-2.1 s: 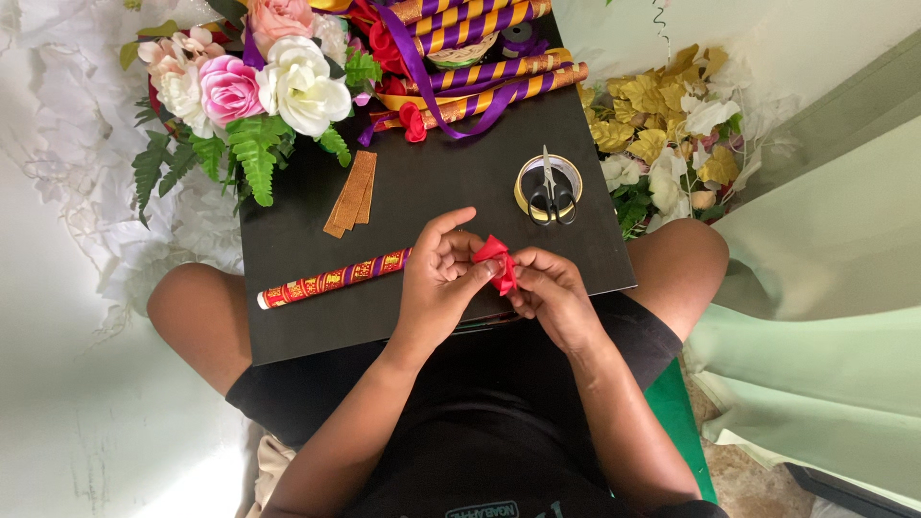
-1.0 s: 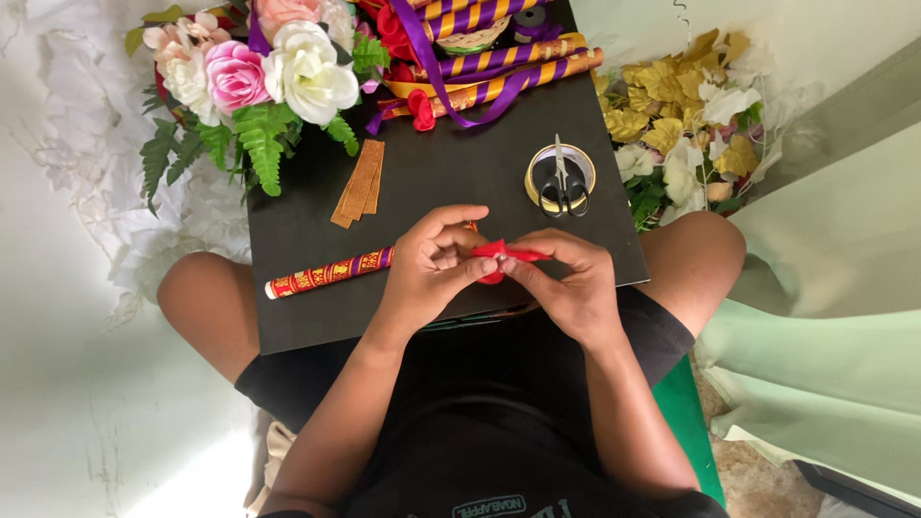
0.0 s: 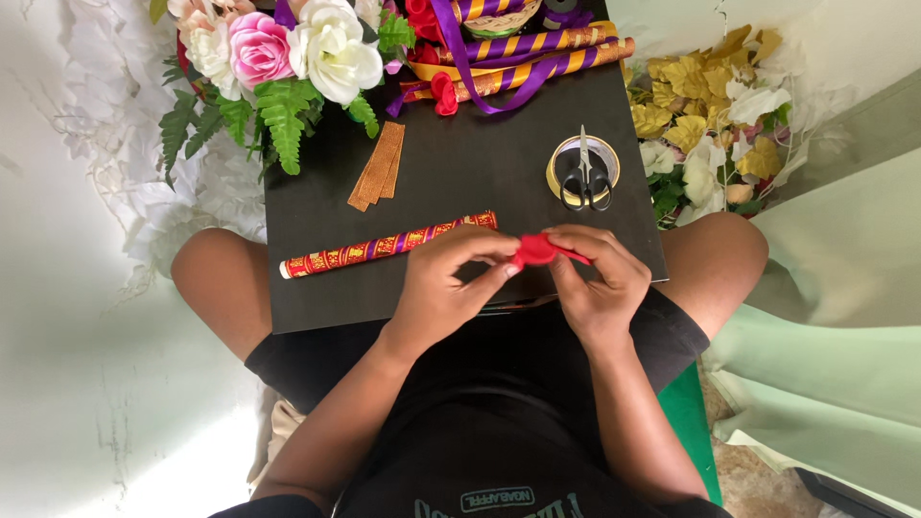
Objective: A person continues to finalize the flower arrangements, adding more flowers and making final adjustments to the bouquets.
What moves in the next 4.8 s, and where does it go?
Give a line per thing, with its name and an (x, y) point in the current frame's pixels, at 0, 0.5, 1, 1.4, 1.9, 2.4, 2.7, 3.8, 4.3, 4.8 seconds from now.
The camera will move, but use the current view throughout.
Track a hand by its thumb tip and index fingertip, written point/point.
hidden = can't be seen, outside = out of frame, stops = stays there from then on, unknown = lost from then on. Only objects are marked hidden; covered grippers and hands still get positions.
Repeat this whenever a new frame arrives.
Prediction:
red fabric flower petals: (538, 250) (549, 293) (559, 377) (555, 435) (528, 378) (520, 337) (518, 329) (515, 310) (517, 301) (517, 301)
red and gold tube with purple ribbon: (389, 246) (385, 252) (422, 278) (441, 286) (423, 279) (413, 283) (404, 280) (389, 274) stops
left hand: (513, 263)/(519, 240) (450, 248)/(455, 227) (449, 306)/(451, 284) (460, 319)/(461, 305) (479, 309)/(474, 311) (478, 318)/(488, 307) (469, 310)/(483, 306) (465, 305)/(484, 291) (464, 295)/(480, 283) (460, 298)/(473, 286)
right hand: (546, 242)/(550, 241) (558, 285)/(555, 286) (560, 371)/(560, 359) (562, 427)/(553, 411) (528, 378)/(527, 353) (514, 352)/(525, 321) (513, 343)/(515, 322) (516, 321)/(514, 301) (519, 302)/(522, 284) (517, 309)/(520, 279)

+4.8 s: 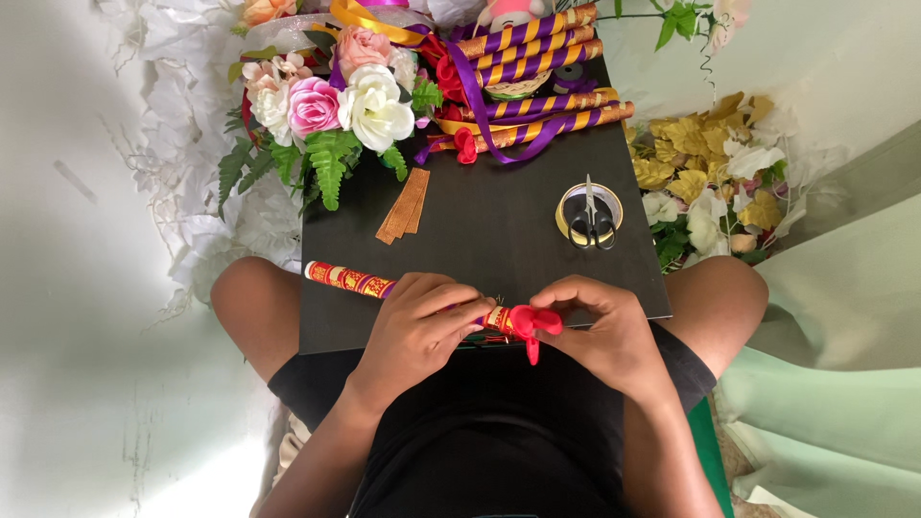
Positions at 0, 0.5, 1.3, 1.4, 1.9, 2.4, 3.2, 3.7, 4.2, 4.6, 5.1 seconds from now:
red fabric flower petals: (531, 324) (525, 277) (525, 276) (525, 277) (531, 281) (531, 282) (528, 274) (518, 255) (516, 198) stops
red and gold tube with purple ribbon: (412, 295) (409, 305) (414, 303) (414, 303) (419, 305) (419, 306) (419, 302) (407, 274) (401, 263) stops
bunch of pale pink artificial roses: (691, 19) (691, 19) (691, 19) (691, 19) (691, 19) (691, 19) (691, 19) (691, 19) (691, 19) outside outside
left hand: (480, 318)/(492, 307) (473, 298)/(475, 277) (482, 295)/(487, 274) (482, 294)/(487, 275) (485, 299)/(491, 277) (484, 300)/(492, 276) (483, 295)/(490, 273) (472, 272)/(478, 253) (468, 257)/(476, 239) (473, 258)/(476, 242) (470, 269)/(472, 249)
right hand: (531, 332)/(534, 303) (518, 324)/(536, 285) (509, 304)/(529, 288) (511, 301)/(529, 287) (516, 300)/(533, 288) (507, 305)/(529, 289) (512, 302)/(524, 280) (599, 196)/(597, 190) (602, 17)/(607, 25) (600, 4)/(605, 8) (659, 1)/outside

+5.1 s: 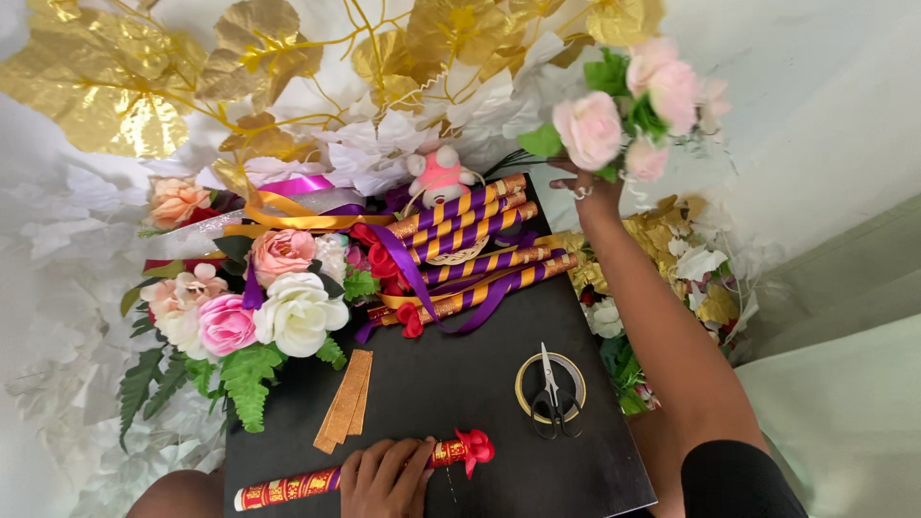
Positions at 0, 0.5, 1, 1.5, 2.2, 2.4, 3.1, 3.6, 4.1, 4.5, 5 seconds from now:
red fabric flower petals: (473, 449) (473, 449) (473, 449) (462, 509) outside outside outside outside outside outside outside
red and gold tube with purple ribbon: (348, 476) (348, 476) (345, 428) (351, 480) outside outside outside outside outside outside (244, 508)
bunch of pale pink artificial roses: (622, 118) (789, 164) (767, 494) hidden hidden hidden hidden hidden hidden hidden hidden
left hand: (432, 463)/(433, 438) (430, 478)/(430, 450) (264, 504)/(248, 459) outside/(236, 517) outside outside outside/(411, 489) (394, 500)/(399, 425) outside/(391, 446) (369, 511)/(375, 438) outside/(66, 434)
right hand: (587, 147)/(571, 138) (690, 145)/(690, 145) (738, 220)/(688, 180) outside/(656, 415) unknown

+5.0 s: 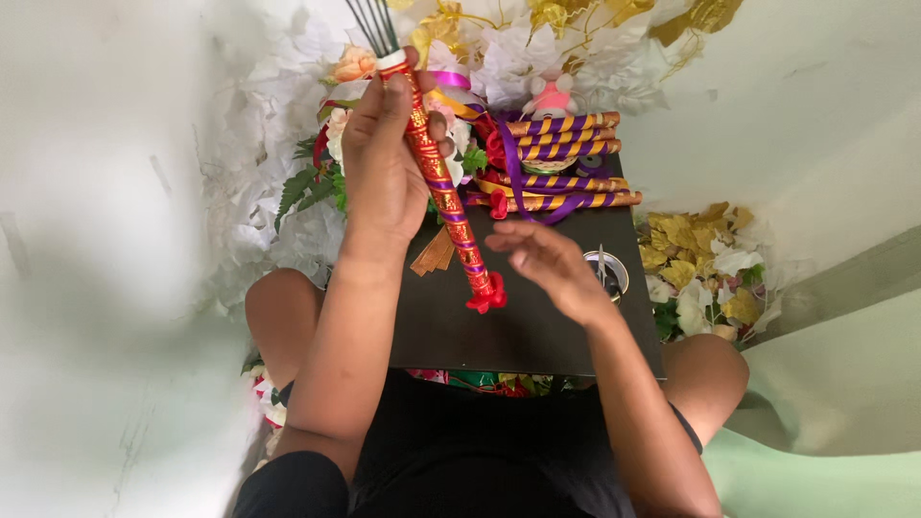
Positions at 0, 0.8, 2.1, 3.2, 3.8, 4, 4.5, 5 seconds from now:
red fabric flower petals: (488, 296) (528, 342) stops
red and gold tube with purple ribbon: (439, 180) (443, 194) (533, 277) (537, 295) (550, 260) (564, 217) (570, 209) (544, 233)
bunch of pale pink artificial roses: (371, 20) outside outside outside outside (613, 8) outside (564, 8)
left hand: (401, 83)/(417, 55) (411, 100)/(391, 86) (551, 102)/(574, 119) (556, 143)/(585, 162) (507, 166)/(548, 145) (486, 230)/(511, 236) (477, 282)/(483, 297) (476, 278)/(482, 296)
right hand: (514, 256)/(497, 227) (489, 300)/(496, 272) (527, 325)/(495, 293) (517, 341)/(492, 320) (549, 311)/(513, 289) (563, 265)/(523, 247) (550, 243)/(555, 223) (543, 262)/(526, 247)

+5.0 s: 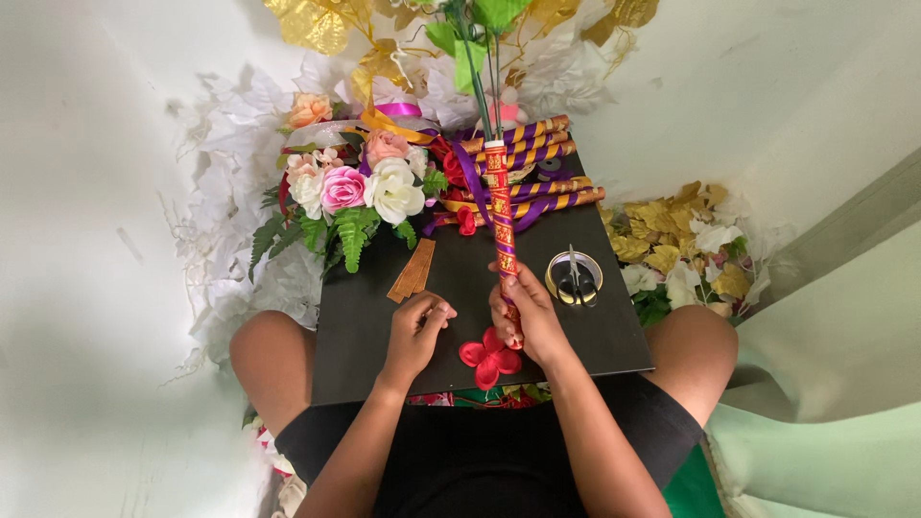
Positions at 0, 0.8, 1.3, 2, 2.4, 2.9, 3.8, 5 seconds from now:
red fabric flower petals: (489, 358) (489, 358) (489, 358) (489, 358) (501, 356) (490, 317) (463, 299) (463, 299)
red and gold tube with purple ribbon: (505, 248) (515, 237) (513, 233) (523, 228) (516, 236) (514, 233) (488, 283) (465, 298)
bunch of pale pink artificial roses: (482, 36) (509, 29) (505, 31) (484, 0) (488, 18) outside (411, 22) (363, 74)
left hand: (446, 302)/(455, 319) (446, 304)/(456, 320) (447, 305)/(456, 321) (445, 302)/(456, 322) (502, 376)/(491, 327) (477, 320)/(484, 316) (467, 171)/(483, 155) (420, 174)/(440, 173)
right hand: (509, 276)/(491, 264) (518, 274)/(495, 265) (515, 269)/(493, 260) (519, 271)/(516, 254) (521, 275)/(508, 262) (525, 275)/(501, 258) (493, 325)/(473, 300) (483, 336)/(450, 327)

